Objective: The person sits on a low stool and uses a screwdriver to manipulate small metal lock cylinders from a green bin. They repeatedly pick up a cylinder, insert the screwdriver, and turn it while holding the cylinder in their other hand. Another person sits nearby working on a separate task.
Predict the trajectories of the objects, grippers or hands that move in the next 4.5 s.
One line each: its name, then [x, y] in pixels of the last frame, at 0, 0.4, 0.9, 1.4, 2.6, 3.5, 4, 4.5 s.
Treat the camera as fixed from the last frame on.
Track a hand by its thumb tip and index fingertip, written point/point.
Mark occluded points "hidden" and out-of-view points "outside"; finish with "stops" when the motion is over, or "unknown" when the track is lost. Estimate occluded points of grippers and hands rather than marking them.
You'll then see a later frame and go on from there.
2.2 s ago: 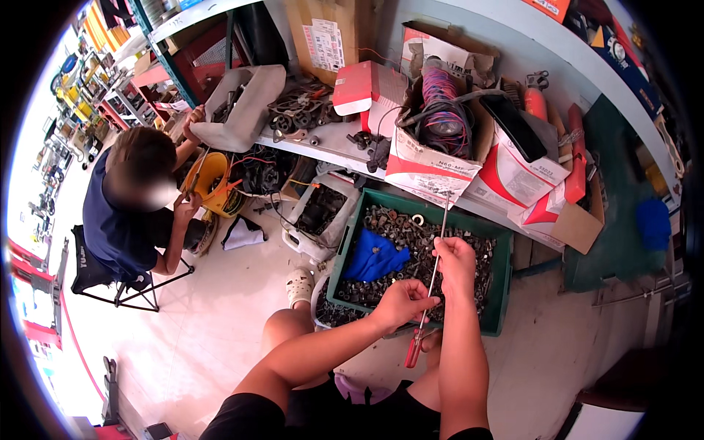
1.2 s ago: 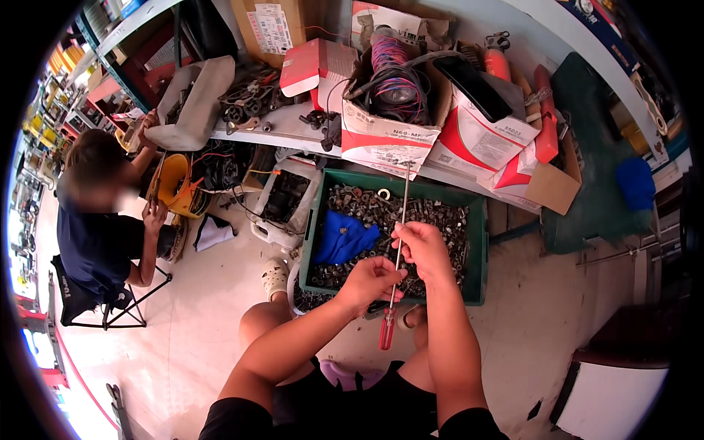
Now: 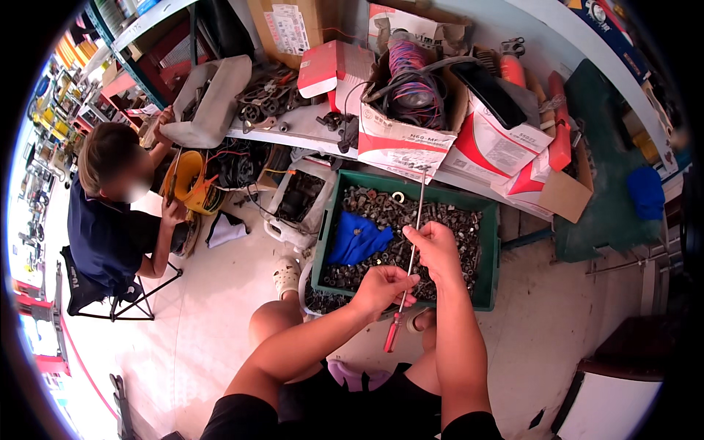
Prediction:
long red-handled screwdriver: [410, 267] [414, 267] [409, 265] [409, 262] [406, 262] [391, 260] [338, 249] [330, 235]
left hand: [416, 278]/[411, 284] [413, 276]/[421, 285] [414, 283]/[411, 285] [412, 281]/[416, 284] [410, 279]/[400, 282] [387, 269]/[393, 282] [337, 255]/[322, 262] [329, 243]/[314, 253]
right hand: [409, 227]/[416, 238] [420, 227]/[410, 237] [410, 224]/[412, 234] [415, 228]/[406, 235] [404, 228]/[407, 236] [415, 190]/[423, 168] [445, 192]/[446, 186] [341, 302]/[342, 299]

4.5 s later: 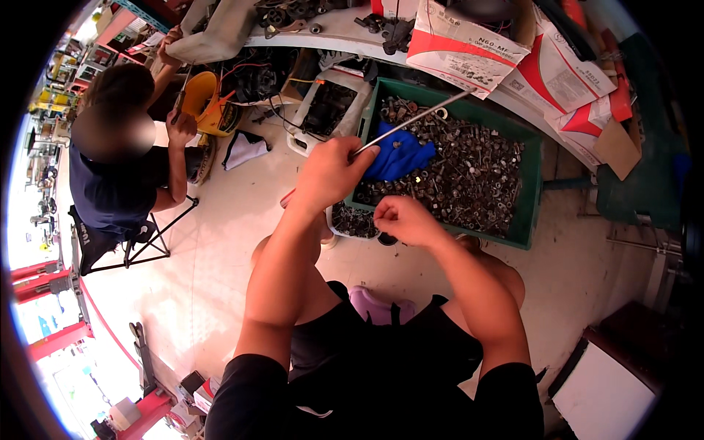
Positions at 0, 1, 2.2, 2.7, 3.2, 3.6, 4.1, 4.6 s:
long red-handled screwdriver: [374, 143] [435, 175] [437, 173] [444, 176] [441, 174] [444, 178] stops
left hand: [373, 152]/[354, 163] [440, 178]/[436, 199] [443, 189]/[435, 192] [449, 190]/[442, 198] [444, 185]/[445, 200] [448, 193]/[440, 201] [444, 191]/[448, 204] [448, 198]/[444, 202]
right hand: [379, 223]/[380, 219] [452, 135]/[440, 144] [447, 136]/[439, 148] [449, 132]/[449, 145] [452, 142]/[442, 149] [447, 140]/[450, 151] [457, 140]/[441, 149] [443, 141]/[446, 151]

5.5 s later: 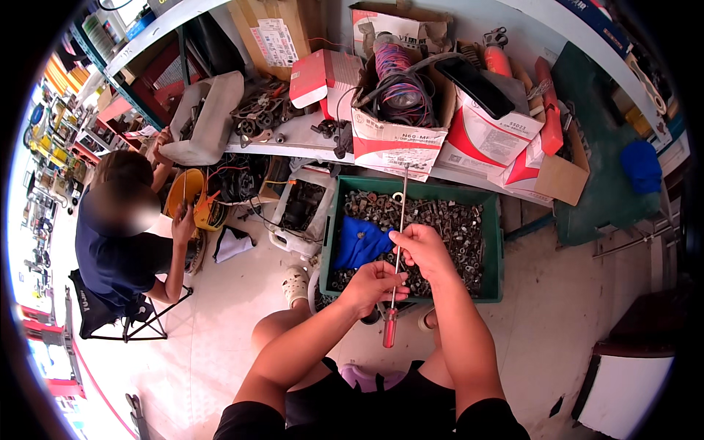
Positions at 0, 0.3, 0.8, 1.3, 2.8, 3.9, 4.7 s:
long red-handled screwdriver: [397, 260] [398, 259] [397, 260] [399, 259] [375, 266] [372, 284] [364, 284]
left hand: [403, 274]/[399, 276] [397, 272]/[403, 277] [402, 275]/[401, 276] [402, 274]/[406, 278] [373, 275]/[381, 278] [369, 299]/[377, 296] [363, 294]/[371, 290]
right hand: [394, 233]/[398, 242] [401, 228]/[394, 238] [395, 237]/[401, 241] [402, 232]/[395, 236] [461, 228]/[458, 231] [425, 237]/[431, 233] [427, 235]/[432, 233]

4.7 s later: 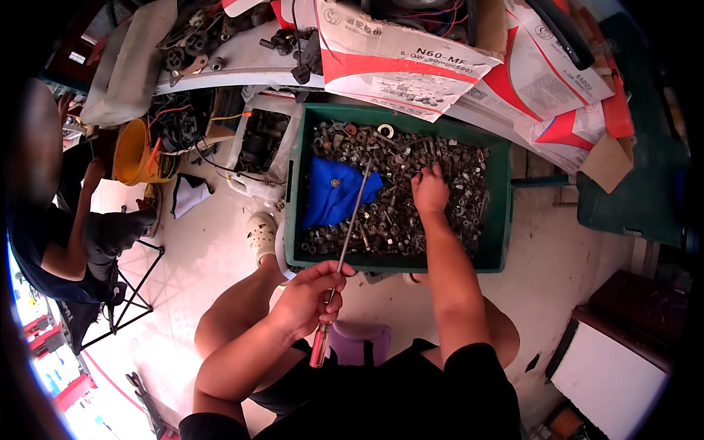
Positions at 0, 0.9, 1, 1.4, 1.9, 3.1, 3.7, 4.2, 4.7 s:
long red-handled screwdriver: [341, 264] [329, 261] [326, 262] [326, 260] [357, 268] [344, 255] [328, 249] [334, 243] [342, 244]
handful of small metal screws: hidden [436, 194] [433, 191] [421, 178] [462, 221] [437, 185] hidden hidden [451, 195]
left hand: [340, 279]/[350, 273] [329, 274]/[337, 267] [329, 276]/[336, 270] [326, 276]/[334, 271] [355, 284]/[364, 278] [344, 275]/[350, 269] [331, 265]/[336, 260] [337, 262]/[342, 256] [346, 259]/[353, 253]
right hand: [418, 176]/[424, 173] [436, 184]/[432, 182] [429, 177]/[428, 175] [420, 179]/[424, 179] [471, 215]/[468, 217] [438, 186]/[441, 184] [431, 178]/[434, 173] [430, 179]/[437, 179] [455, 185]/[451, 189]

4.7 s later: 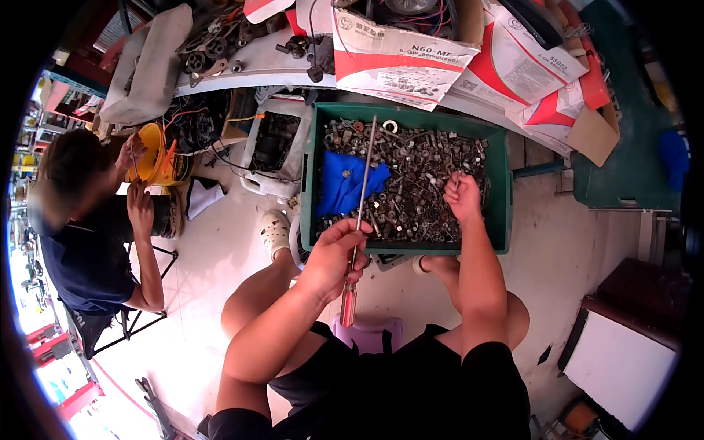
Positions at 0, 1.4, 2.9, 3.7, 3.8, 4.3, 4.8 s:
long red-handled screwdriver: [359, 222] [277, 230] [397, 221] [401, 212] stops
handful of small metal screws: [456, 185] [360, 288] hidden hidden hidden hidden hidden
left hand: [362, 236]/[368, 231] [279, 244]/[288, 238] [403, 226]/[409, 241] [405, 213]/[412, 230] [406, 213]/[413, 230] [411, 210]/[405, 226] [403, 206]/[414, 227]
right hand: [459, 175]/[456, 179] [366, 269]/[352, 276] [408, 166]/[398, 182] [407, 157]/[397, 173] [408, 157]/[397, 173] [402, 154]/[403, 168] [414, 159]/[397, 169]

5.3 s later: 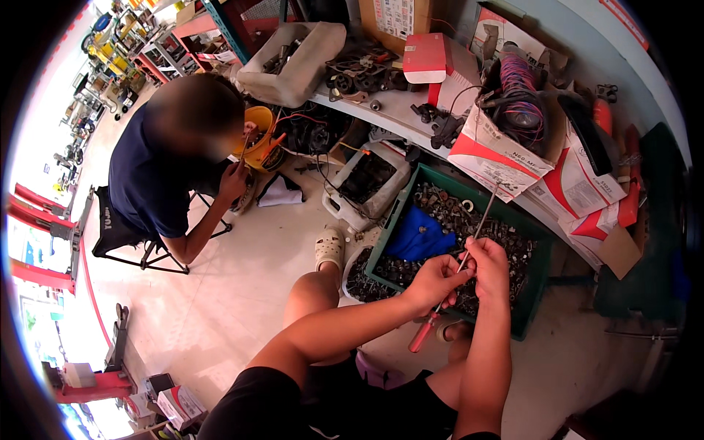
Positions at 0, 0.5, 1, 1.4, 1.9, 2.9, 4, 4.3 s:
left hand: [471, 270]/[462, 275] [462, 264]/[466, 279] [464, 273]/[455, 276] [457, 267]/[459, 278] [457, 272]/[452, 277] [451, 271]/[451, 280] stops
right hand: [472, 238]/[471, 248] [476, 242]/[466, 243] [465, 242]/[465, 249] [468, 240]/[460, 245] [460, 239]/[461, 250] [463, 233]/[461, 244] stops

